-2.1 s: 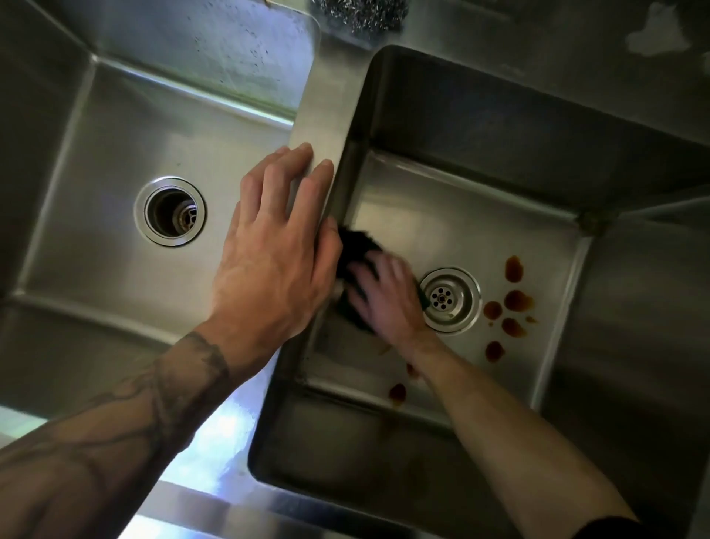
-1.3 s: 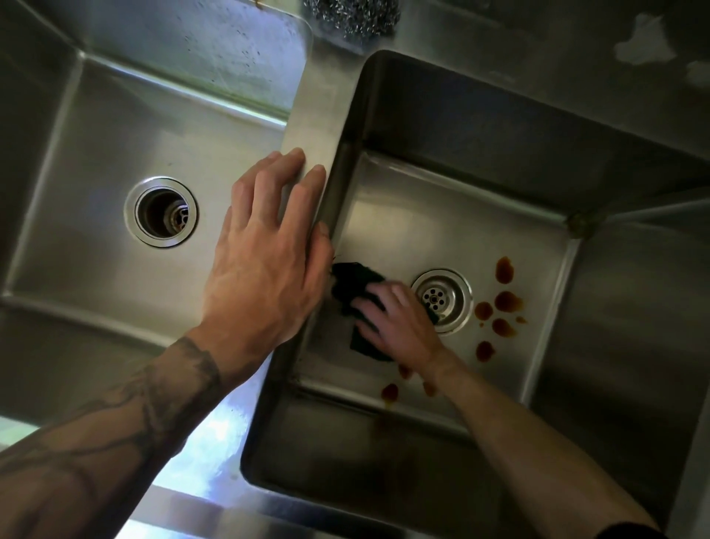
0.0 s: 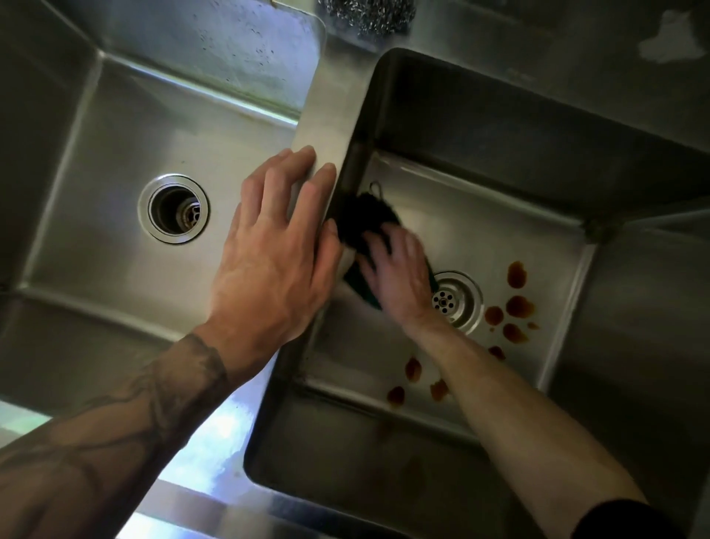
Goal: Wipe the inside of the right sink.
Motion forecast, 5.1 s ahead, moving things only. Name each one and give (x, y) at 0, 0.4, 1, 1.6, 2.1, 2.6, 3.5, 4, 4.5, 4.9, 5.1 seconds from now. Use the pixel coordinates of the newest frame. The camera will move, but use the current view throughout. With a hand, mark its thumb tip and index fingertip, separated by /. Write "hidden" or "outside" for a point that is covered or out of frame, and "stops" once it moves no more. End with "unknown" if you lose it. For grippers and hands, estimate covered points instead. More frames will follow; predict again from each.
dark green cloth: (377, 247) (361, 274) (354, 336) (360, 336) (396, 315) (406, 317) (405, 318) (411, 341) (413, 382) (432, 385) (455, 342)
left hand: (322, 221)/(315, 173) (319, 219)/(316, 174) (287, 310)/(282, 249) (277, 310)/(282, 249) (280, 311)/(283, 250) stops
right hand: (364, 254)/(371, 231) (339, 281)/(349, 259) (349, 350)/(345, 326) (346, 340)/(342, 316) (382, 324)/(388, 299) (388, 322)/(395, 300) (386, 323)/(391, 301) (394, 357)/(397, 332) (406, 404)/(401, 377) (420, 404)/(417, 377) (435, 349)/(445, 326)

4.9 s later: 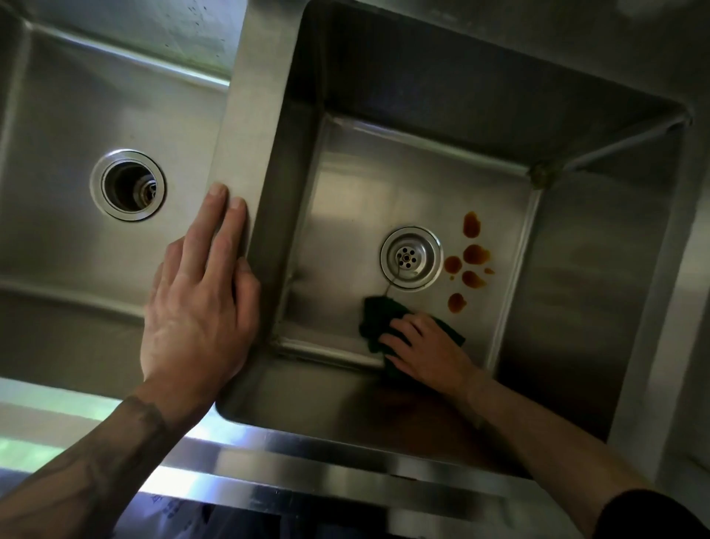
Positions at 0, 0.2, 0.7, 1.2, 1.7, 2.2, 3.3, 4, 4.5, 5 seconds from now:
dark green cloth: (402, 336) (420, 293) (432, 311) (424, 320) (446, 297) (478, 271) (479, 262) (465, 244) (502, 215) (490, 201)
right hand: (392, 354)/(387, 329) (402, 301)/(409, 279) (412, 319)/(420, 297) (406, 331)/(413, 307) (429, 296)/(441, 280) (465, 267)/(483, 258) (473, 255)/(488, 247) (454, 247)/(464, 234) (494, 207)/(506, 198) (478, 190)/(489, 181)

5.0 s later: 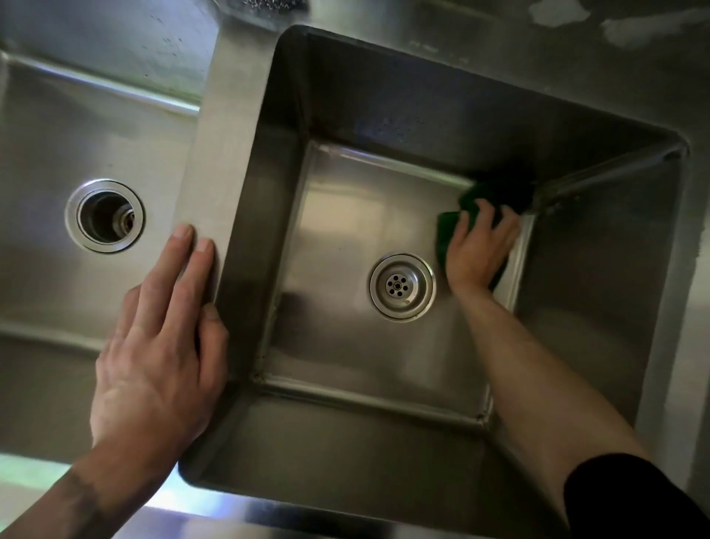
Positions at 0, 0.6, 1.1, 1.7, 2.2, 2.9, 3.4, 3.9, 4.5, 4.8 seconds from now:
dark green cloth: (481, 228) (411, 219) (444, 216) (297, 182) (286, 137) (282, 175) (276, 192) (272, 225) (266, 263) (275, 277)
left hand: (204, 311)/(202, 245) (204, 312)/(202, 245) (214, 261)/(212, 205) (216, 256)/(214, 194) (212, 252)/(214, 196) (212, 252)/(216, 194) (213, 252)/(215, 196) (197, 248)/(214, 204) (206, 255)/(223, 234) (204, 244)/(217, 205)
right hand: (469, 217)/(480, 207) (394, 225)/(400, 206) (425, 208)/(442, 196) (307, 140)/(314, 133) (287, 86)/(292, 84) (283, 118)/(289, 121) (269, 154)/(272, 143) (274, 193)/(276, 186) (263, 233)/(264, 222) (273, 251)/(276, 243)

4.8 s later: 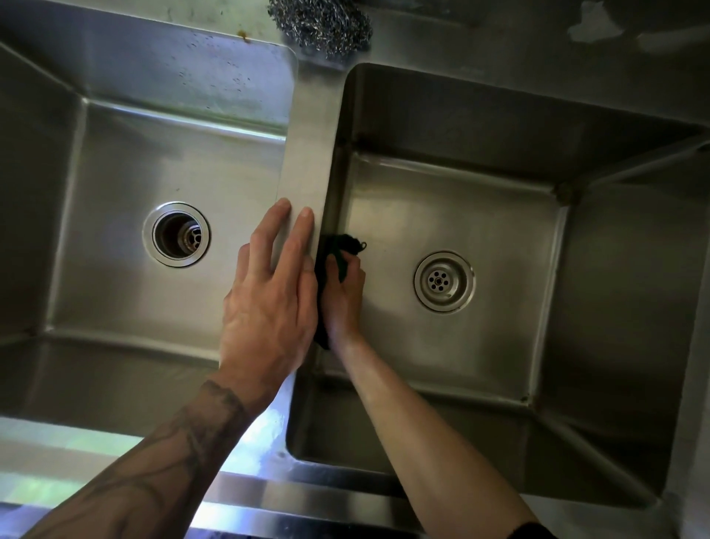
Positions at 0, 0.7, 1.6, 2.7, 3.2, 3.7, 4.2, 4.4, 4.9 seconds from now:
dark green cloth: (333, 280) (334, 244) (325, 338) (355, 415) (374, 407) (402, 427) (427, 442) (429, 413) (445, 427)
left hand: (295, 258)/(298, 223) (295, 261)/(302, 229) (300, 257)/(301, 210) (275, 436)/(246, 396) (293, 438)/(243, 414) (295, 440)/(244, 415) stops
right hand: (331, 257)/(331, 250) (330, 216)/(330, 206) (322, 319)/(323, 317) (318, 409)/(317, 406) (348, 398)/(340, 396) (373, 416)/(364, 419) (407, 433)/(394, 429) (403, 407)/(396, 405) (419, 422)/(411, 420)

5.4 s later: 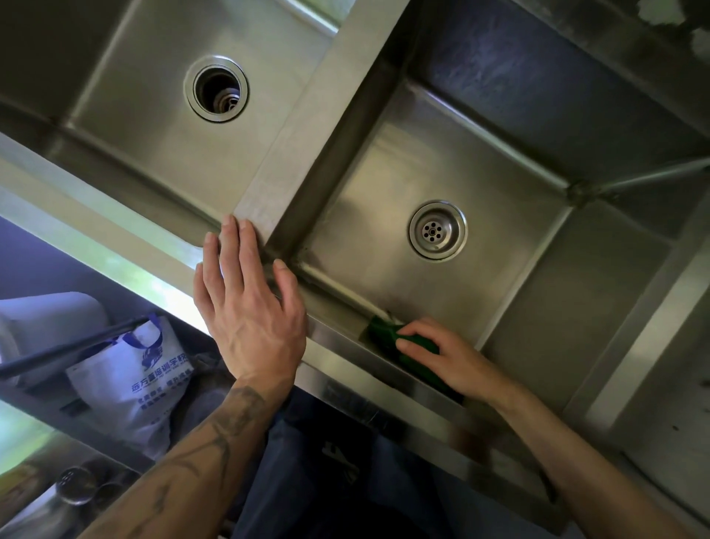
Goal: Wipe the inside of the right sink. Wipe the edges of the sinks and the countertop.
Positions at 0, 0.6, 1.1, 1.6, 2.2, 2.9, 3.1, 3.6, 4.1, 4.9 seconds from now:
dark green cloth: (413, 356) (418, 348) (458, 370) (326, 303) (420, 353) (423, 308) (448, 321) (478, 332) (527, 374) (562, 335)
left hand: (271, 262)/(231, 222) (270, 262)/(232, 223) (272, 263)/(232, 223) (269, 264)/(231, 224) (269, 265)/(235, 225) (432, 302)/(422, 306) (456, 325)/(431, 305) (478, 330)/(474, 298) (538, 332)/(528, 340) (575, 310)/(558, 300)
right hand: (397, 340)/(390, 340) (396, 335)/(392, 335) (433, 347)/(438, 352) (299, 264)/(307, 267) (396, 332)/(395, 335) (446, 280)/(422, 277) (485, 295)/(459, 290) (670, 373)/outside (647, 359)/(685, 353) (643, 359)/(682, 352)

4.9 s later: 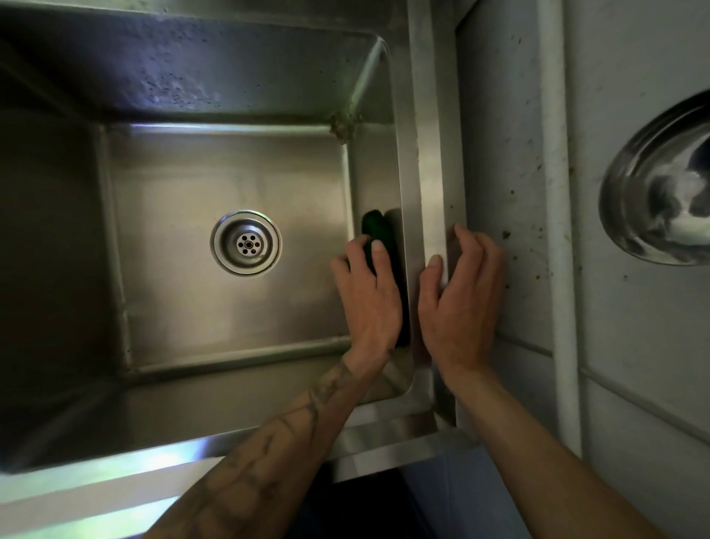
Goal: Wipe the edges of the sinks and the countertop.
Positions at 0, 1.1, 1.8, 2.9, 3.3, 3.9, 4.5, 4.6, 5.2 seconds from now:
dark green cloth: (386, 272) (373, 256) (373, 223) (359, 202) (375, 129) (366, 132) (366, 312) (371, 319) (453, 83)
left hand: (376, 247)/(368, 242) (364, 224)/(358, 225) (365, 196)/(360, 192) (354, 174)/(343, 176) (365, 99)/(358, 94) (364, 107)/(356, 101) (365, 301)/(359, 294) (372, 301)/(366, 293) (476, 85)/(467, 31)
right hand: (439, 257)/(462, 229) (436, 256)/(461, 231) (437, 258)/(460, 234) (438, 260)/(460, 236) (438, 261)/(459, 238) (437, 259)/(459, 235) (436, 257)/(459, 233) (436, 256)/(458, 234) (446, 276)/(462, 250)

